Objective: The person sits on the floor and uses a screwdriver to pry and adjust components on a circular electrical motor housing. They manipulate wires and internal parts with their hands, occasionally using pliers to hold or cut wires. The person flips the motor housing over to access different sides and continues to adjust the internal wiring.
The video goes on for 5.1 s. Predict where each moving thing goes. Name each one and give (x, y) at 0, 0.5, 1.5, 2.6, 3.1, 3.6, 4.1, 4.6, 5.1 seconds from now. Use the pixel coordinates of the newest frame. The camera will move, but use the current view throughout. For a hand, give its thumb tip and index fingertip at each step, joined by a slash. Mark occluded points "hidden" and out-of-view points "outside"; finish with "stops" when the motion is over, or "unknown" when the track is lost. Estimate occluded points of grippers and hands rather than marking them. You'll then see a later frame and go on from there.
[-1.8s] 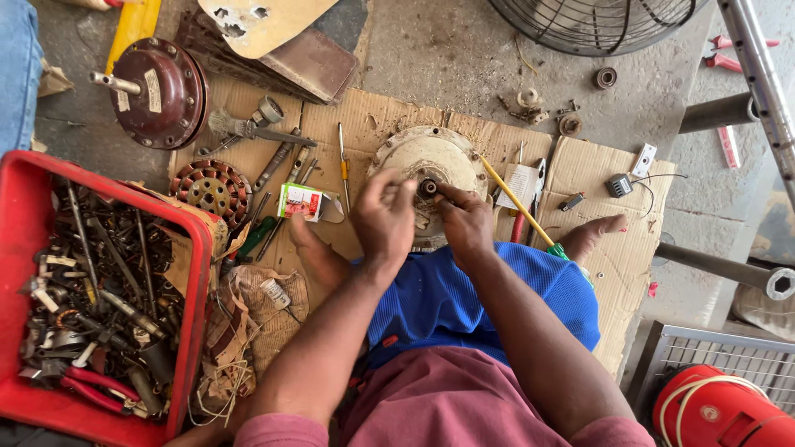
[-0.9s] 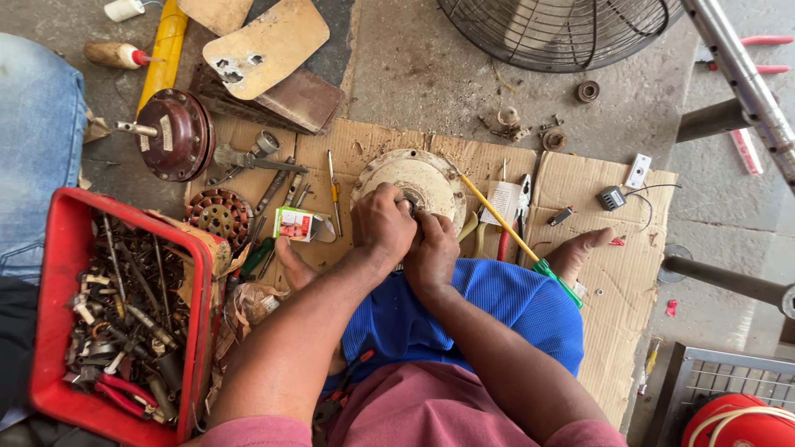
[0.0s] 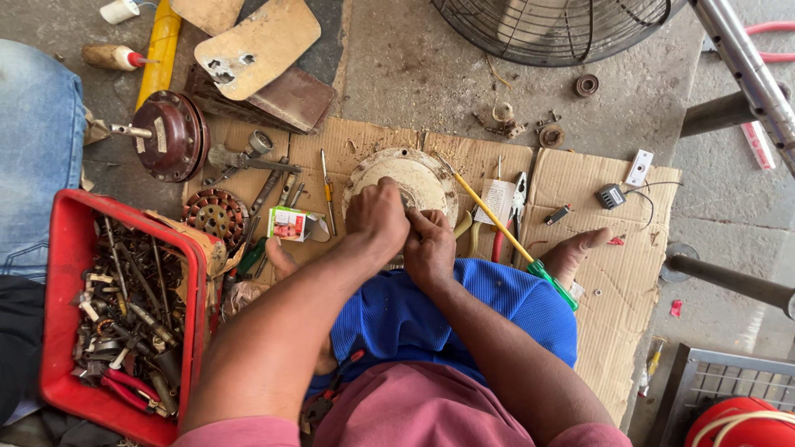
small yellow-handled screwdriver: (498, 171) (498, 171) (498, 171) (524, 143) (425, 223) (421, 221) (423, 219) (424, 223) (474, 218)
left hand: (391, 201)/(390, 199) (394, 204)/(377, 182) (392, 166)/(379, 156) (405, 196)/(399, 189) (384, 188)/(382, 181) (387, 187)/(385, 182) (388, 187)/(385, 181) (394, 194)/(392, 188) (307, 174)/(322, 190)
right hand: (408, 225)/(406, 211) (407, 233)/(397, 221) (412, 231)/(412, 205) (543, 116)/(538, 115) (432, 234)/(430, 214) (420, 233)/(423, 222) (423, 232)/(424, 222) (421, 231)/(422, 220) (439, 223)/(455, 208)

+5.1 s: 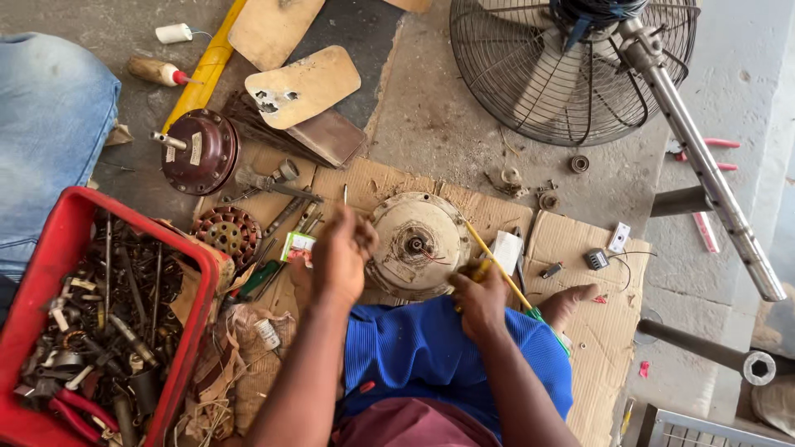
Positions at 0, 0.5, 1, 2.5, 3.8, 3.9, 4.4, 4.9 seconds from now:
small yellow-handled screwdriver: (478, 273) (463, 264) (453, 236) (460, 237) (458, 240) (458, 239) (454, 236) (461, 238)
thin motor lead wires: (431, 256) (428, 257) (421, 259) (445, 249) (454, 249) stops
left hand: (349, 208)/(361, 224) (426, 249)/(424, 251) (418, 267)/(409, 267) (444, 267)/(443, 260) (447, 265)/(449, 257) stops
right hand: (449, 274)/(463, 262) (440, 263)/(441, 260) (433, 239)/(434, 239) (448, 236)/(456, 227) (457, 247)/(458, 251) (456, 246)/(458, 251) (455, 245)/(456, 243) (458, 239)/(461, 240)

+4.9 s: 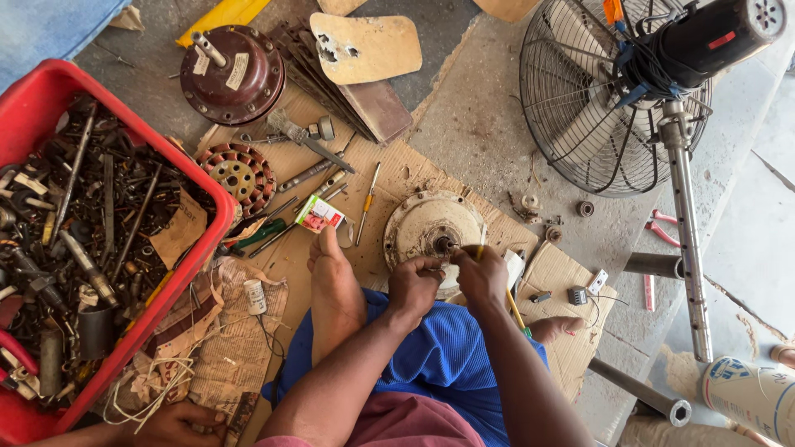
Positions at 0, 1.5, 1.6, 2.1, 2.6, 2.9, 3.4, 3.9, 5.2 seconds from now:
small yellow-handled screwdriver: (478, 255) (475, 246) (479, 249) (470, 267) (472, 259) (471, 258) (469, 263) (461, 255) (445, 239)
left hand: (442, 274)/(443, 265) (441, 272)/(441, 263) (439, 272)/(439, 263) (436, 272)/(440, 264) (439, 273)/(441, 264) (440, 273)/(441, 264) (442, 270)/(448, 265) (434, 257)/(434, 251) (423, 224)/(415, 228)
right hand: (459, 252)/(459, 254) (449, 248)/(451, 249) (452, 248)/(456, 251) (451, 250)/(450, 248) (449, 250)/(451, 248) (448, 252)/(453, 249) (451, 250)/(450, 250) (447, 252)/(446, 243) (423, 253)/(423, 250)

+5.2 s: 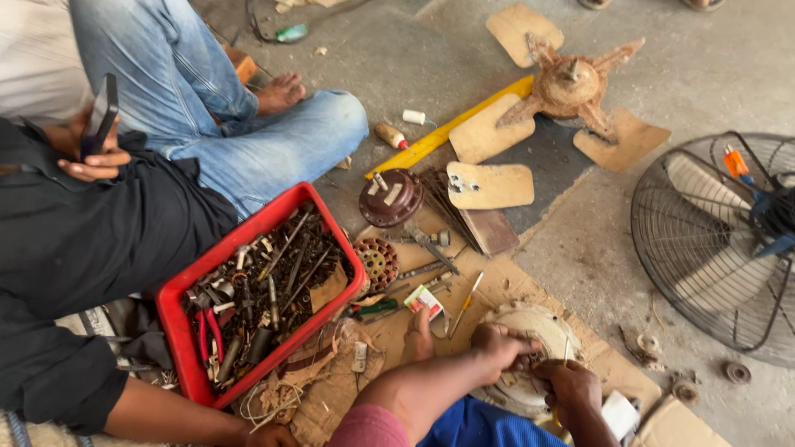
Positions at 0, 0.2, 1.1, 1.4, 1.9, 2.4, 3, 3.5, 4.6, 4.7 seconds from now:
small yellow-handled screwdriver: (565, 360) (567, 363) (573, 378) (573, 381) (577, 380) (583, 401) (552, 397) (544, 389) (537, 386) (543, 393)
left hand: (537, 335)/(531, 340) (539, 334)/(530, 345) (538, 360)/(534, 368) (540, 363)/(536, 372) (541, 365)/(542, 374) (528, 361)/(527, 370) (534, 361)/(533, 370) (533, 357)/(532, 364) stops
right hand: (540, 369)/(541, 367) (545, 396)/(539, 388) (544, 372)/(547, 373) (546, 373)/(552, 380) (551, 370)/(555, 380) (569, 393)/(565, 386) (552, 402)/(554, 393) (540, 395)/(541, 386) stops

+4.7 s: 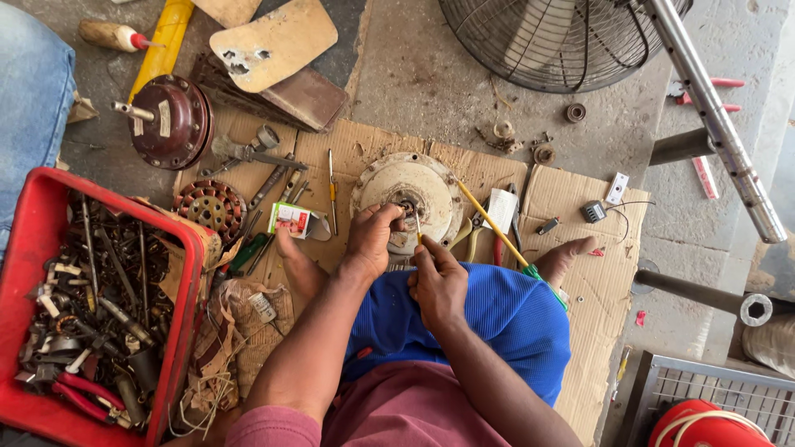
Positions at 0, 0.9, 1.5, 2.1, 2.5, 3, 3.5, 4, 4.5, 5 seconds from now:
small yellow-handled screwdriver: (420, 240) (416, 236) (416, 237) (420, 238) (430, 236) (455, 238) (448, 215) (466, 194) (451, 220) (452, 218)
left hand: (397, 207)/(400, 213) (398, 207)/(401, 212) (399, 209)/(402, 213) (394, 212)/(399, 216) (401, 214)/(404, 220) (390, 224)/(394, 229) (394, 225)/(398, 230) (385, 222)/(393, 229) (404, 224)/(398, 212) (414, 218)/(414, 213)
right hand: (417, 247)/(418, 235) (414, 246)/(418, 234) (410, 247)/(413, 233) (422, 251)/(420, 239) (431, 247)/(433, 234) (431, 230)/(437, 231) (423, 215)/(428, 220) (455, 190)/(452, 197) (424, 211)/(429, 209) (431, 216)/(434, 209)

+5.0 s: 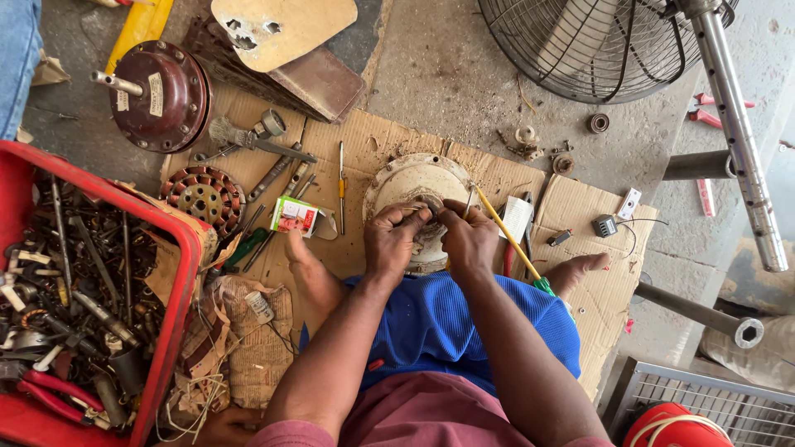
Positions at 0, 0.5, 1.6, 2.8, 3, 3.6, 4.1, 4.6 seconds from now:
small yellow-handled screwdriver: (465, 216) (459, 232) (460, 229) (454, 247) (458, 239) (465, 193) (457, 239) (459, 203)
right hand: (443, 212)/(444, 204) (439, 227)/(437, 219) (439, 224)/(444, 215) (445, 219)/(450, 216) (443, 220)/(446, 213) (443, 201)/(448, 204) (443, 214)/(447, 210) (436, 211)/(435, 205)

